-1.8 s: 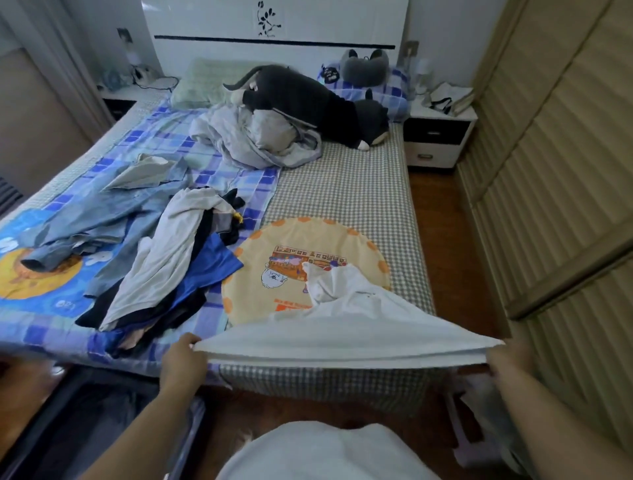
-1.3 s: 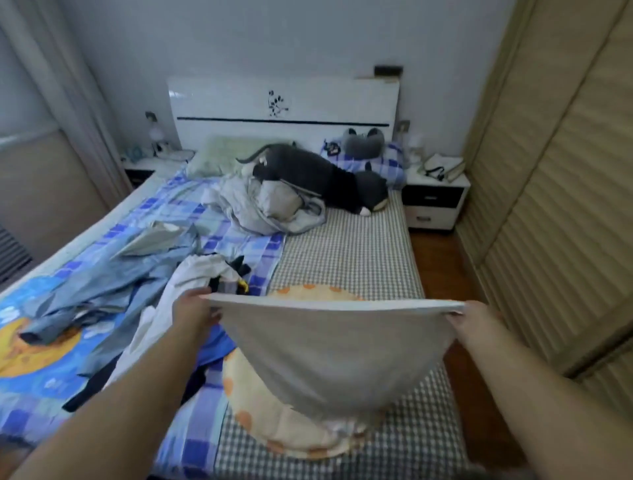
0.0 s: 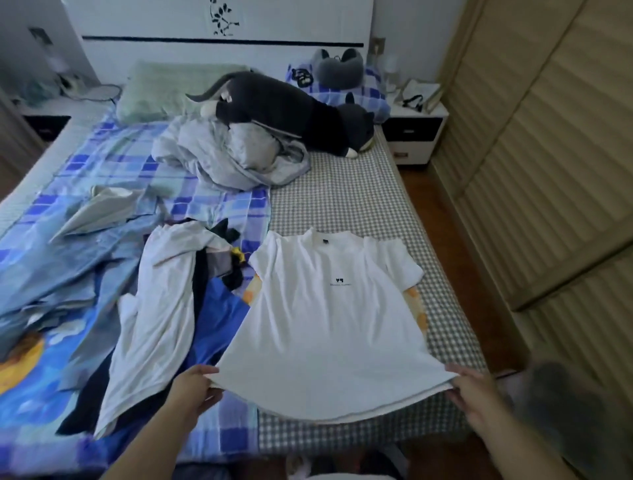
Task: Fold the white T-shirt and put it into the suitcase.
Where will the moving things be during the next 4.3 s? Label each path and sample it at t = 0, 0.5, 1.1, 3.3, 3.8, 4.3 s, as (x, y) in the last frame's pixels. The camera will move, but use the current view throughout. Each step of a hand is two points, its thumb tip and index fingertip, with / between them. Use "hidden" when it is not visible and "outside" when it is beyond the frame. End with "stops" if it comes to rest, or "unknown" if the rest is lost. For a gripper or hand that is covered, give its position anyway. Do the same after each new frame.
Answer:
white T-shirt with small black logo: (331, 327) (313, 305) (325, 287) (321, 268) (371, 38) (345, 270)
left hand: (201, 395)/(216, 380) (248, 373)/(248, 338) (279, 355)/(283, 354) (155, 246)/(159, 234) (98, 8)/outside (223, 326)/(231, 317)
right hand: (449, 383)/(442, 372) (347, 377)/(346, 365) (406, 339)/(400, 341) unknown

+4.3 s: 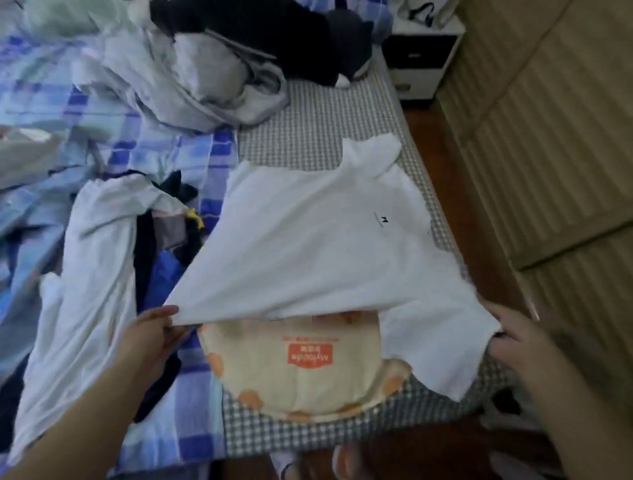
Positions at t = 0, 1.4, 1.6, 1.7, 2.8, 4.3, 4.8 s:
white T-shirt with small black logo: (331, 247) (327, 277) (345, 275) (349, 273) (347, 285) (340, 279) (332, 279)
left hand: (166, 327)/(177, 314) (365, 372)/(366, 378) (380, 362)/(378, 376) (386, 367)/(381, 384) (371, 417)/(380, 406) (360, 362)/(350, 372) (268, 381)/(278, 346)
right hand: (471, 300)/(461, 297) (440, 289)/(444, 291) (461, 285)/(462, 284) (461, 292)/(462, 292) (457, 387)/(465, 373) (417, 311)/(419, 301) (420, 367)/(403, 343)

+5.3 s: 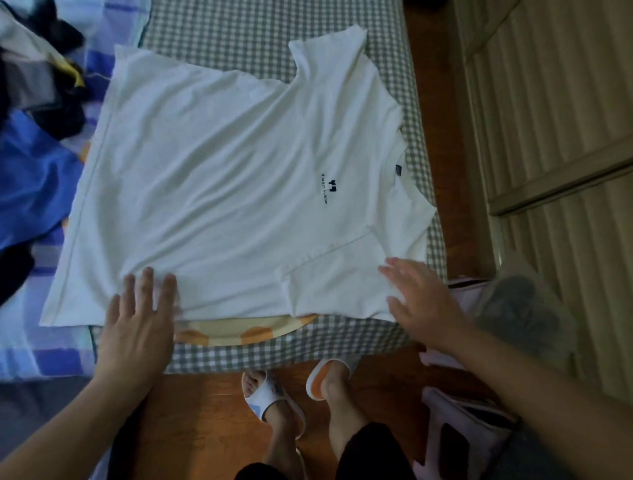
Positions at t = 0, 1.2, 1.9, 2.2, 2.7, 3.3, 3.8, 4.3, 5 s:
white T-shirt with small black logo: (252, 193) (283, 183) (285, 184) (288, 186) (257, 194) (252, 185) (266, 189) (270, 177) (300, 152)
left hand: (159, 335)/(166, 281) (402, 280)/(409, 257) (401, 293)/(409, 258) (301, 242)/(294, 219) (115, 117)/(97, 113) (108, 50)/(96, 43) (213, 109)/(206, 79) (198, 75)/(192, 83) (310, 27)/(308, 33)
right hand: (393, 292)/(382, 266) (390, 139)/(387, 138) (439, 148)/(442, 141) (326, 222)/(328, 196) (277, 195)/(288, 180) (262, 149)/(278, 132) (306, 95)/(319, 80) (355, 50)/(371, 59) (367, 34)/(364, 30)

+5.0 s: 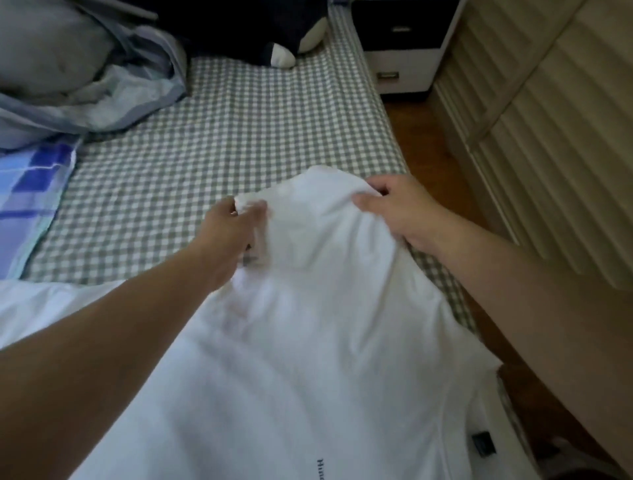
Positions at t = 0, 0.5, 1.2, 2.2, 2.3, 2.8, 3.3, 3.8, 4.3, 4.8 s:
white T-shirt with small black logo: (267, 416) (239, 469) (226, 461) (182, 478) outside outside outside outside outside outside
left hand: (266, 205)/(265, 210) (241, 320)/(259, 286) (165, 264)/(170, 261) (68, 298)/(55, 261) (68, 349)/(54, 302) outside/(48, 436) outside outside outside outside
right hand: (353, 197)/(347, 195) (408, 263)/(390, 248) (309, 288)/(296, 264) (252, 294)/(268, 258) (256, 309)/(274, 272) (228, 435)/(251, 376) outside outside outside outside

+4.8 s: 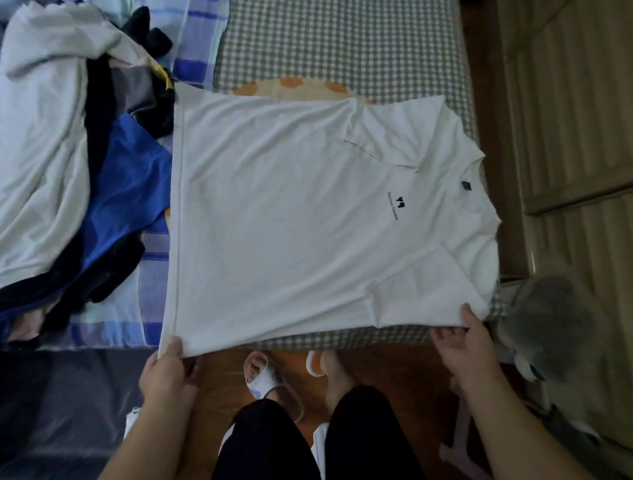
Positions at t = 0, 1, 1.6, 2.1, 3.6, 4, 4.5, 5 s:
white T-shirt with small black logo: (326, 213) (336, 228) (337, 225) (338, 227) (334, 206) (341, 217) (345, 214) (348, 213)
left hand: (179, 337)/(176, 338) (173, 367)/(181, 373) (190, 384)/(194, 378) (172, 372)/(167, 375) (219, 289)/(211, 299) (303, 252)/(297, 250) (346, 212)/(335, 217) (218, 237)/(205, 247)
right hand: (457, 299)/(454, 300) (492, 323)/(490, 315) (478, 320)/(483, 313) (495, 318)/(500, 311) (480, 232)/(491, 236) (484, 217)/(499, 198) (463, 193)/(462, 184) (366, 219)/(369, 215)

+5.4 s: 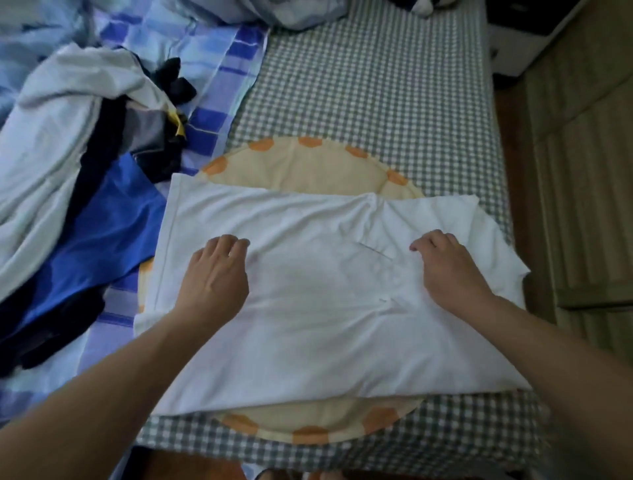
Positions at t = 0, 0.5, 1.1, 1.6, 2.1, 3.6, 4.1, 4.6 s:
white T-shirt with small black logo: (336, 297) (339, 296) (345, 331) (344, 338) (346, 334) (366, 337) (303, 333) (299, 337)
left hand: (231, 270)/(242, 240) (230, 199)/(228, 185) (164, 363)/(176, 347) (137, 405)/(162, 377) (194, 282)/(174, 282) (343, 319)/(352, 301) (287, 376)/(288, 355) (392, 371)/(386, 382)
right hand: (436, 265)/(414, 246) (427, 209)/(424, 204) (480, 347)/(474, 342) (523, 357)/(514, 343) (407, 291)/(418, 261) (489, 301)/(486, 269) (386, 269)/(391, 252) (396, 264)/(391, 269)

